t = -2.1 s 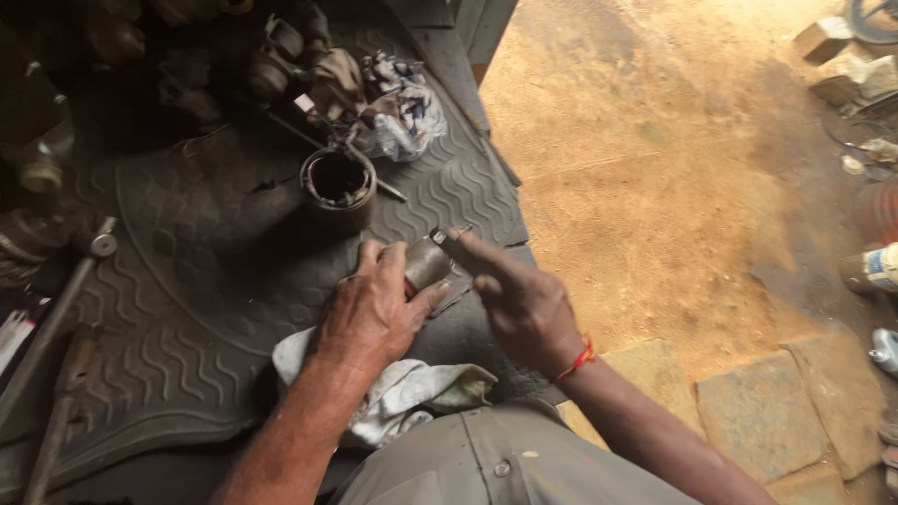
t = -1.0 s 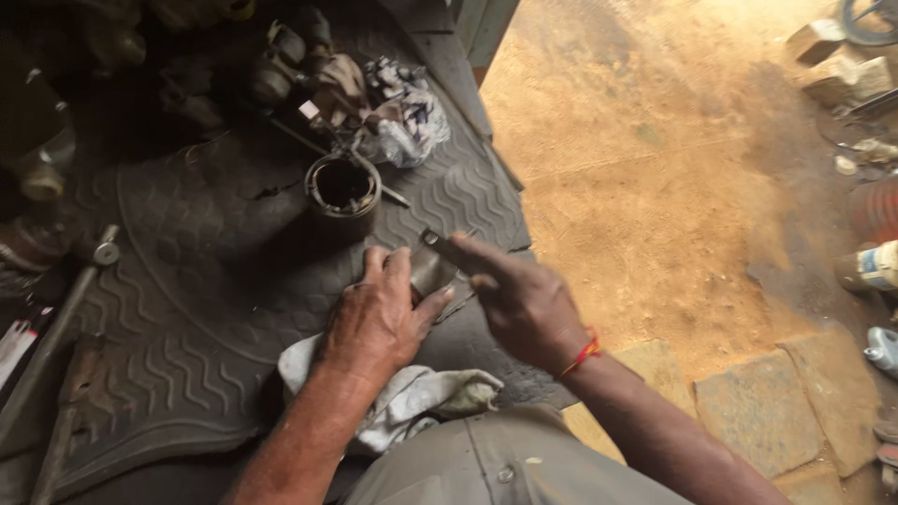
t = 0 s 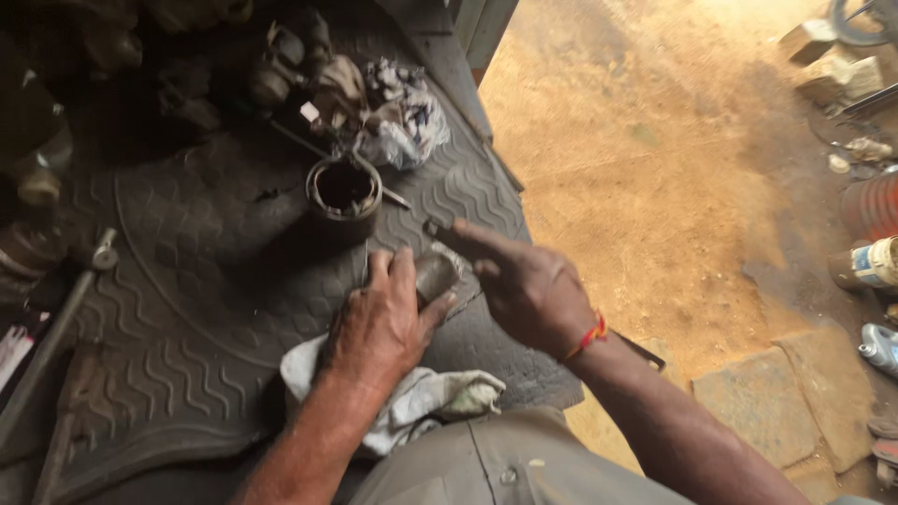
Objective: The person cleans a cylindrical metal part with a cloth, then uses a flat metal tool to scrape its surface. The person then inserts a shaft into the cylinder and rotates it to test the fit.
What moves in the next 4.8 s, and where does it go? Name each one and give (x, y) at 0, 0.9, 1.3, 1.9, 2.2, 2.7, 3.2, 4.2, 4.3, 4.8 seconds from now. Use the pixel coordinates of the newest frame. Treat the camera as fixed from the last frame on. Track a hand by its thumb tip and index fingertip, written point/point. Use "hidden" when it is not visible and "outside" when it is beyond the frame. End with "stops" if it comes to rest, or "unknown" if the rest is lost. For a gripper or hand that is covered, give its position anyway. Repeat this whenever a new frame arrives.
cylindrical metal motor armature with shaft: (428, 276) (424, 279) (426, 292) (441, 299) (441, 289) (436, 285) (434, 287) stops
long flat metal blade: (449, 240) (458, 261) (497, 270) (458, 284) (460, 239) (452, 243) (455, 258) (428, 236) (441, 253) (466, 269)
left hand: (451, 296)/(404, 254) (452, 307)/(401, 261) (450, 304)/(397, 261) (464, 314)/(411, 271) (458, 317)/(412, 270) (453, 311)/(406, 269) (456, 311)/(411, 272) (459, 309)/(410, 274) (460, 307)/(410, 271) (461, 306)/(414, 278)
right hand: (462, 253)/(439, 213) (484, 293)/(464, 244) (519, 295)/(499, 243) (492, 303)/(459, 261) (491, 266)/(466, 221) (481, 272)/(456, 227) (482, 286)/(459, 236) (461, 263)/(431, 216) (470, 277)/(443, 228) (491, 286)/(462, 240)

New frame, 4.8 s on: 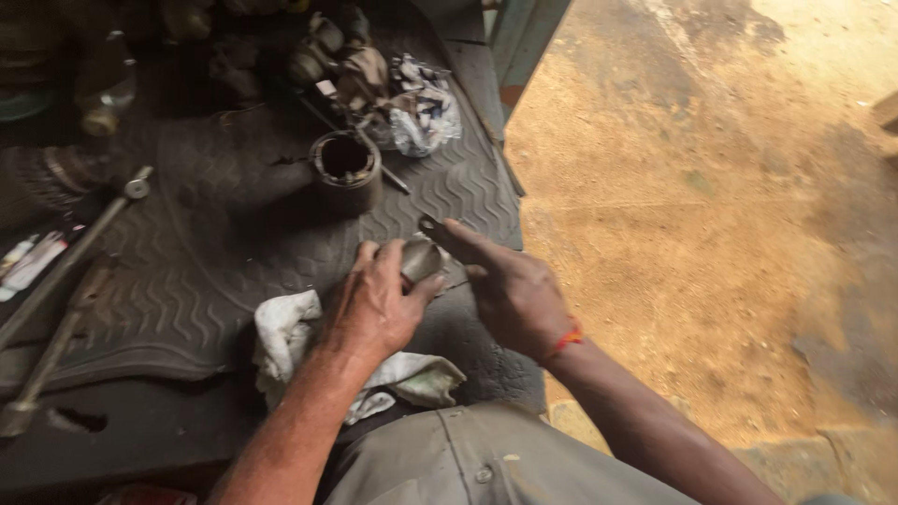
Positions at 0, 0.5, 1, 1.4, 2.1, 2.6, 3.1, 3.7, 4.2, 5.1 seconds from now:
long flat metal blade: (445, 238) (428, 218) (441, 215) (469, 234) (445, 248) (441, 214) (440, 247) (429, 198) (428, 204) (448, 208)
left hand: (442, 281)/(407, 250) (442, 281)/(403, 245) (438, 282)/(403, 250) (431, 278)/(402, 244) (440, 274)/(415, 246) (439, 278)/(412, 240) (444, 272)/(410, 246) (438, 276)/(413, 231) (438, 275)/(405, 232) (430, 284)/(407, 240)
right hand: (467, 260)/(444, 210) (463, 256)/(446, 208) (469, 249)/(455, 203) (488, 270)/(481, 219) (465, 266)/(435, 224) (470, 255)/(453, 209) (461, 264)/(439, 227) (454, 231)/(438, 182) (458, 234)/(441, 189) (466, 242)/(456, 190)

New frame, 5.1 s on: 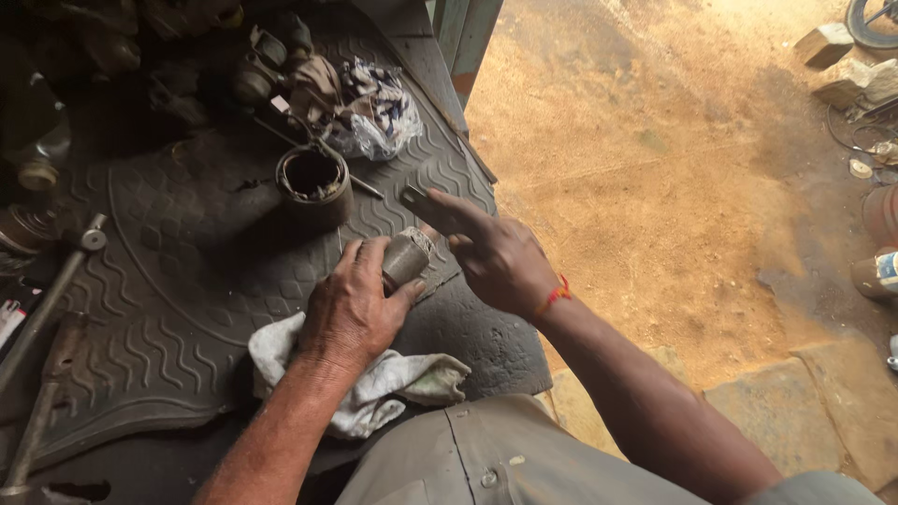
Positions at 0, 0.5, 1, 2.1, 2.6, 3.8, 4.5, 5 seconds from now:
cylindrical metal motor armature with shaft: (401, 261) (403, 258) (399, 260) (394, 250) (391, 238) (398, 235) (379, 240) (399, 249)
long flat metal blade: (427, 210) (434, 212) (427, 234) (456, 283) (434, 318) (332, 324) stops
stained white cloth: (375, 383) (375, 383) (375, 383) (375, 383) (375, 383) (337, 341) (411, 231) (491, 196)
left hand: (419, 289)/(388, 247) (421, 289)/(388, 244) (421, 288)/(384, 237) (416, 274)/(385, 239) (408, 259)/(379, 235) (410, 271)/(389, 219) (362, 264)/(377, 231) (407, 282)/(399, 218)
right hand: (450, 241)/(431, 190) (463, 246)/(449, 204) (456, 261)/(434, 218) (479, 308)/(455, 259) (458, 345)/(418, 302) (374, 373)/(379, 286) (417, 239)/(400, 203) (518, 153)/(510, 148)

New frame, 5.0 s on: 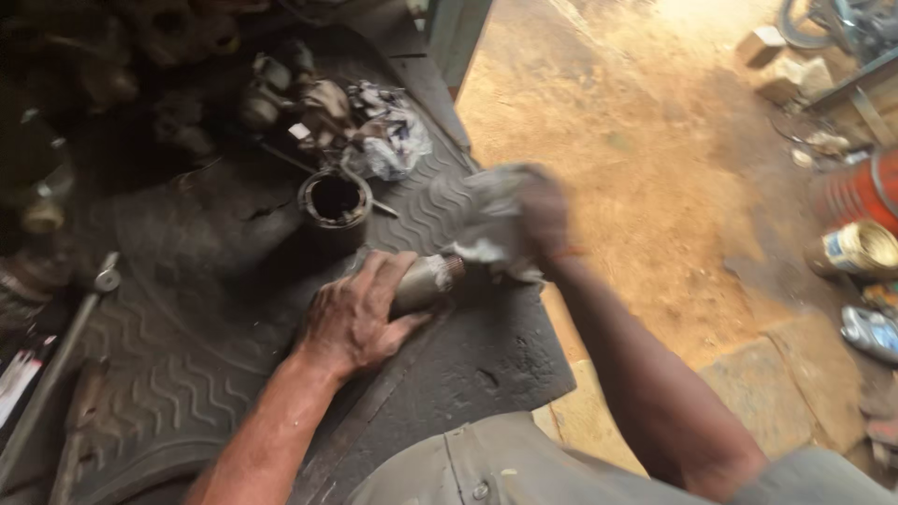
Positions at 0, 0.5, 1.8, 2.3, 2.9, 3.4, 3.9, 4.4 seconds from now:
stained white cloth: (494, 217) (431, 264) (433, 273) (428, 208) (432, 277) (501, 215) (429, 277) (510, 233)
left hand: (426, 318)/(411, 253) (438, 308)/(409, 252) (425, 298)/(405, 263) (438, 312)/(418, 260) (429, 298)/(403, 261) (439, 301)/(396, 244) (417, 291)/(404, 267) (439, 321)/(400, 247)
right hand: (519, 175)/(510, 168) (456, 306)/(438, 258) (453, 293)/(434, 247) (436, 202)/(424, 200) (451, 290)/(432, 244) (507, 183)/(479, 178) (437, 283)/(421, 241) (526, 181)/(507, 184)

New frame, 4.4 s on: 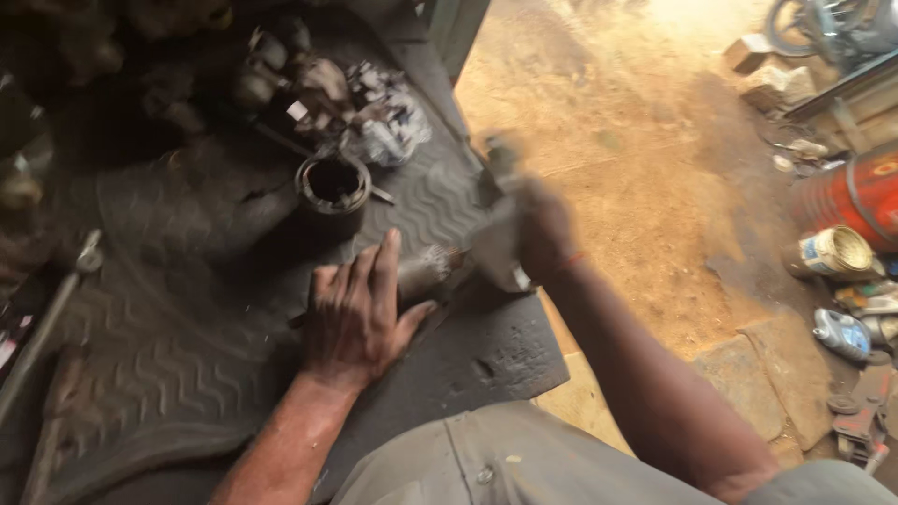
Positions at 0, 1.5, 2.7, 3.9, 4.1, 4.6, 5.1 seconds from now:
cylindrical metal motor armature with shaft: (414, 276) hidden hidden (416, 283) (415, 286) (412, 273) (410, 307)
stained white cloth: (501, 224) (409, 275) (374, 276) (413, 235) (410, 217) (588, 205) (424, 274)
left hand: (428, 310)/(391, 234) (412, 283)/(389, 253) (382, 295)/(373, 283) (417, 306)/(403, 261) (409, 314)/(410, 265) (421, 301)/(403, 247) (450, 324)/(412, 285)
right hand: (517, 173)/(498, 175) (437, 284)/(421, 242) (402, 278)/(394, 243) (436, 242)/(434, 239) (428, 213)/(432, 213) (622, 191)/(589, 175) (450, 278)/(445, 265)

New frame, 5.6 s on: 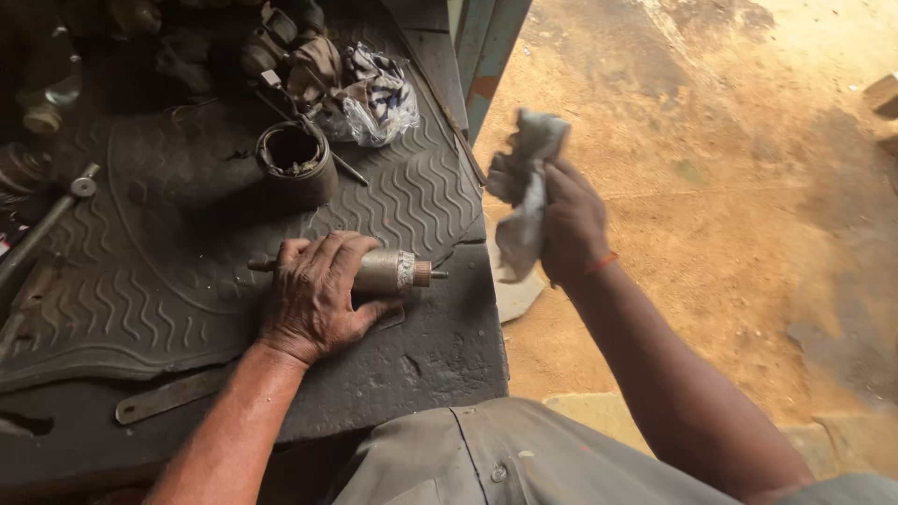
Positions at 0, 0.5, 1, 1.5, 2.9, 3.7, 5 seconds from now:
cylindrical metal motor armature with shaft: (373, 272) (339, 270) (369, 259) (359, 259) (348, 263) (368, 252) (357, 239)
stained white cloth: (523, 182) (373, 270) (563, 199) (396, 270) (388, 255) (419, 260) (508, 215)
left hand: (400, 307)/(375, 240) (384, 278)/(368, 241) (406, 288)/(363, 232) (390, 288)/(360, 229) (375, 275)/(349, 227) (368, 275)/(302, 231) (347, 219)/(351, 211)
right hand: (540, 164)/(517, 147) (411, 282)/(387, 236) (586, 171)/(548, 162) (423, 282)/(409, 238) (417, 264)/(419, 233) (431, 269)/(439, 248) (491, 220)/(520, 202)

